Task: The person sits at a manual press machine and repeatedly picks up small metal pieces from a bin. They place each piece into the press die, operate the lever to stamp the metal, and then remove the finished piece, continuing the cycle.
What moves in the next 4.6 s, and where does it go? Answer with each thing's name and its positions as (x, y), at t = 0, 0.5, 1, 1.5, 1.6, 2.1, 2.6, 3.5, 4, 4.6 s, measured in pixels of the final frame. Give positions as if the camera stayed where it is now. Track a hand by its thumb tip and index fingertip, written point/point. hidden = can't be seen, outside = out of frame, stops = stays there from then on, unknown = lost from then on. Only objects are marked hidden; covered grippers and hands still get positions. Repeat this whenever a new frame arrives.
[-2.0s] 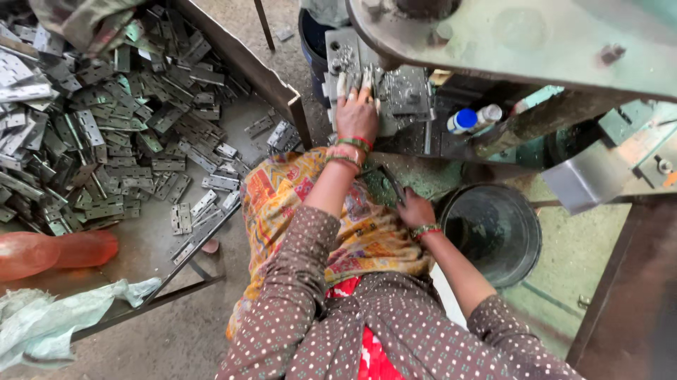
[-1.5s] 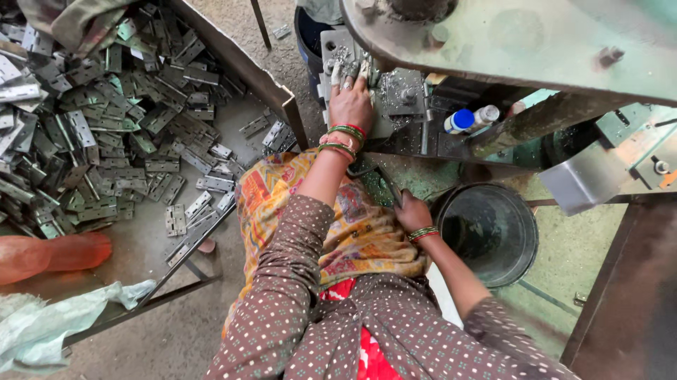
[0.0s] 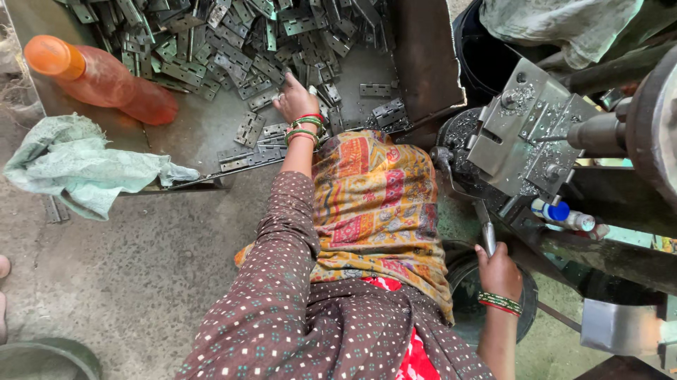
metal press lever handle: (487, 229) (485, 230) (480, 230) (476, 227) (478, 228) (474, 229) (475, 227) (470, 226) (451, 231) (455, 232)
small steel hinge: (277, 78) (309, 104) (506, 142) (502, 170) (508, 168) (504, 169) (505, 156) (514, 142) (516, 136) (532, 121)
left hand: (310, 90)/(286, 73) (297, 111)/(284, 89) (489, 159)/(487, 138) (487, 195)/(490, 178) (498, 192)/(505, 173) (495, 187)/(502, 167) (491, 176)/(491, 167) (500, 160)/(506, 150) (504, 158)/(503, 152) (510, 149)/(512, 146)
right hand: (477, 246)/(494, 253) (475, 244)/(491, 252) (468, 246)/(485, 252) (465, 246)/(482, 251) (466, 245)/(482, 251) (464, 246)/(480, 251) (462, 246)/(478, 251) (455, 241)/(469, 249) (444, 244)/(454, 250) (445, 244)/(454, 246)

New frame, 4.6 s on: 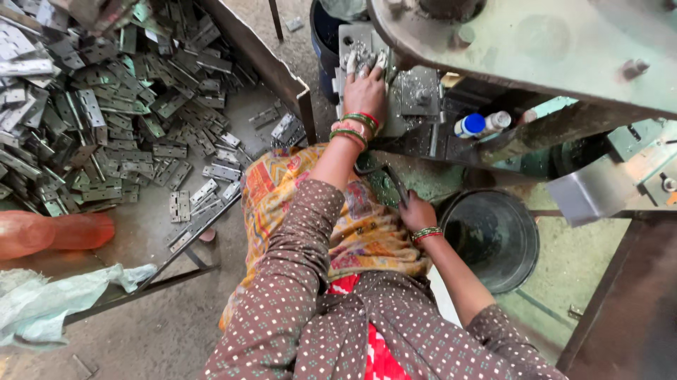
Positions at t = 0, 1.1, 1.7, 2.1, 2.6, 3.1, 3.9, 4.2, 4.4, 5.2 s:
metal press lever handle: (400, 189) (411, 179) (412, 179) (413, 180) (411, 181) (413, 182) (416, 188) (422, 195) (421, 192) (419, 187)
small steel hinge: (379, 65) (393, 114) (387, 102) (375, 111) (392, 128) (395, 127) (409, 123) (421, 129) (415, 128) (392, 118)
left hand: (378, 97)/(380, 94) (392, 147)/(385, 139) (389, 115)/(388, 108) (358, 120)/(356, 97) (384, 141)/(383, 129) (396, 155)/(384, 132) (416, 141)/(415, 129) (434, 151)/(437, 145) (422, 149)/(423, 137) (404, 151)/(400, 124)
right hand: (397, 203)/(407, 201) (422, 173)/(433, 165) (426, 172)/(434, 167) (426, 172)/(433, 168) (425, 172)/(430, 170) (424, 173)/(429, 173) (429, 172)/(436, 169) (439, 173)/(442, 170) stops

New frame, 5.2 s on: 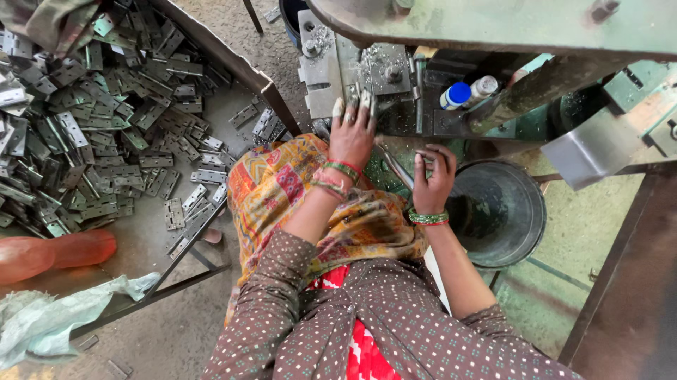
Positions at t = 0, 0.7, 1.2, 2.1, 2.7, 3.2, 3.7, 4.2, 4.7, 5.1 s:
metal press lever handle: (400, 171) (393, 165) (391, 171) (392, 172) (386, 173) (393, 176) (392, 171) (394, 172) (390, 156) (392, 154)
small steel hinge: (363, 103) (351, 81) (352, 75) (348, 80) (343, 67) (346, 50) (345, 49) (344, 44) stops
left hand: (380, 136)/(372, 108) (353, 101)/(350, 89) (355, 96)/(352, 87) (355, 99)/(353, 93) (354, 86)/(347, 78) (350, 78)/(350, 80) (351, 78)/(347, 81) (350, 90)/(344, 92) (205, 195)/(183, 192) (190, 162)/(172, 165)
right hand: (419, 156)/(421, 152) (409, 156)/(413, 153) (384, 179)/(401, 176) (388, 182)/(405, 172) (388, 187)/(398, 178) (388, 184)/(399, 179) (388, 184)/(402, 181) (389, 186)/(404, 175) (389, 166)/(402, 155) (394, 163)/(408, 155)

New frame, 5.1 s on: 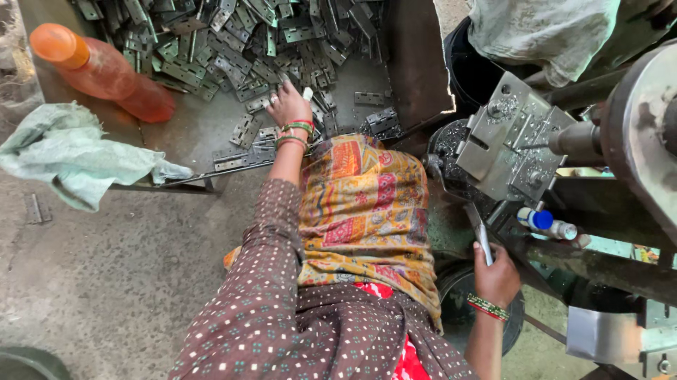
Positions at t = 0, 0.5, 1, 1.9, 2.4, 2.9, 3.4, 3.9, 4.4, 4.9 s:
metal press lever handle: (480, 234) (482, 235) (484, 242) (475, 233) (451, 243) (466, 229) (457, 237) (452, 235) (486, 243) (487, 243)
small steel hinge: (286, 84) (278, 93) (409, 135) (507, 163) (510, 156) (514, 144) (520, 144) (528, 128) (497, 189) (520, 183)
left hand: (303, 96)/(287, 85) (288, 97)/(284, 89) (401, 148)/(407, 134) (492, 182)/(497, 171) (494, 177)/(497, 170) (497, 165)/(499, 159) (492, 173)/(490, 172) (501, 157)/(499, 154) (482, 211)/(477, 202) (506, 193)/(516, 174)
right hand: (478, 243)/(491, 245) (478, 243)/(491, 247) (479, 247)/(491, 249) (464, 245)/(478, 251) (445, 248)/(454, 253) (452, 245)/(469, 250) (446, 250)/(461, 252) (442, 248)/(452, 249) (499, 242)/(513, 241) (501, 246)/(510, 246)

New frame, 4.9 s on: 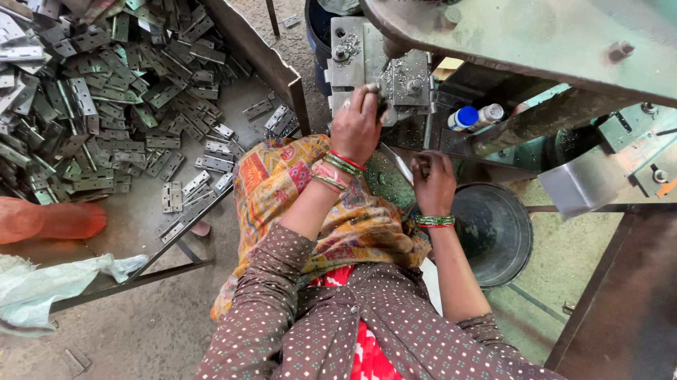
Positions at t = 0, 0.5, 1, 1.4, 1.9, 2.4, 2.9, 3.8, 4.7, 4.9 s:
metal press lever handle: (402, 166) (402, 166) (397, 165) (401, 171) (400, 178) (393, 185) (395, 183) (389, 178) (395, 157) (398, 156)
small steel hinge: (377, 101) (365, 97) (374, 91) (372, 86) (374, 85) (371, 74) (369, 63) (376, 53) stops
left hand: (378, 116)/(372, 95) (367, 115)/(345, 92) (369, 113)/(370, 99) (373, 107)/(371, 100) (373, 103)/(372, 92) (372, 103)/(370, 100) (369, 93)/(368, 87) (364, 96)/(361, 93) (191, 132)/(179, 131) (201, 140)/(185, 138)
right hand: (415, 161)/(421, 156) (413, 162)/(420, 159) (408, 164)/(415, 160) (397, 180)/(411, 173) (393, 193)/(410, 187) (391, 200)/(399, 197) (390, 195)/(405, 190) (386, 193)/(396, 180) (409, 162)/(415, 160) (410, 161)/(417, 160)

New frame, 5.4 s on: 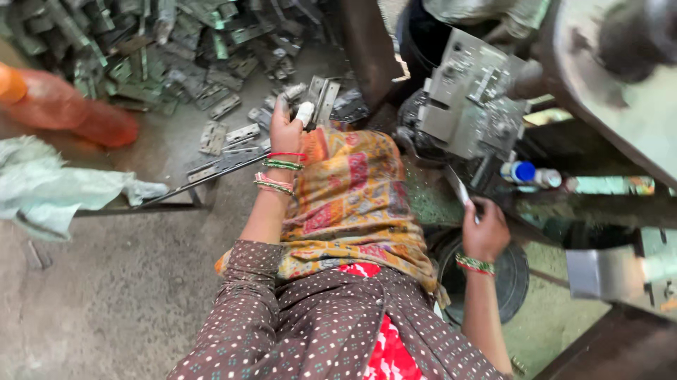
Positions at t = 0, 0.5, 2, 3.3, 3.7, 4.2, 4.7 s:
metal press lever handle: (460, 189) (464, 193) (457, 192) (449, 197) (433, 210) (449, 198) (449, 197)
small steel hinge: (293, 97) (375, 70) (463, 154) (466, 116) (466, 113) (465, 122) (465, 114)
left hand: (307, 109)/(301, 89) (372, 84)/(371, 62) (460, 166)/(457, 152) (460, 135)/(460, 128) (456, 131)/(458, 122) (456, 143)/(460, 129) (457, 136)/(455, 129)
right hand: (471, 200)/(477, 200) (469, 204)/(476, 203) (451, 203)/(464, 207) (442, 210)/(460, 210) (430, 217)/(440, 218) (438, 212)/(458, 208) (439, 212)/(457, 212)

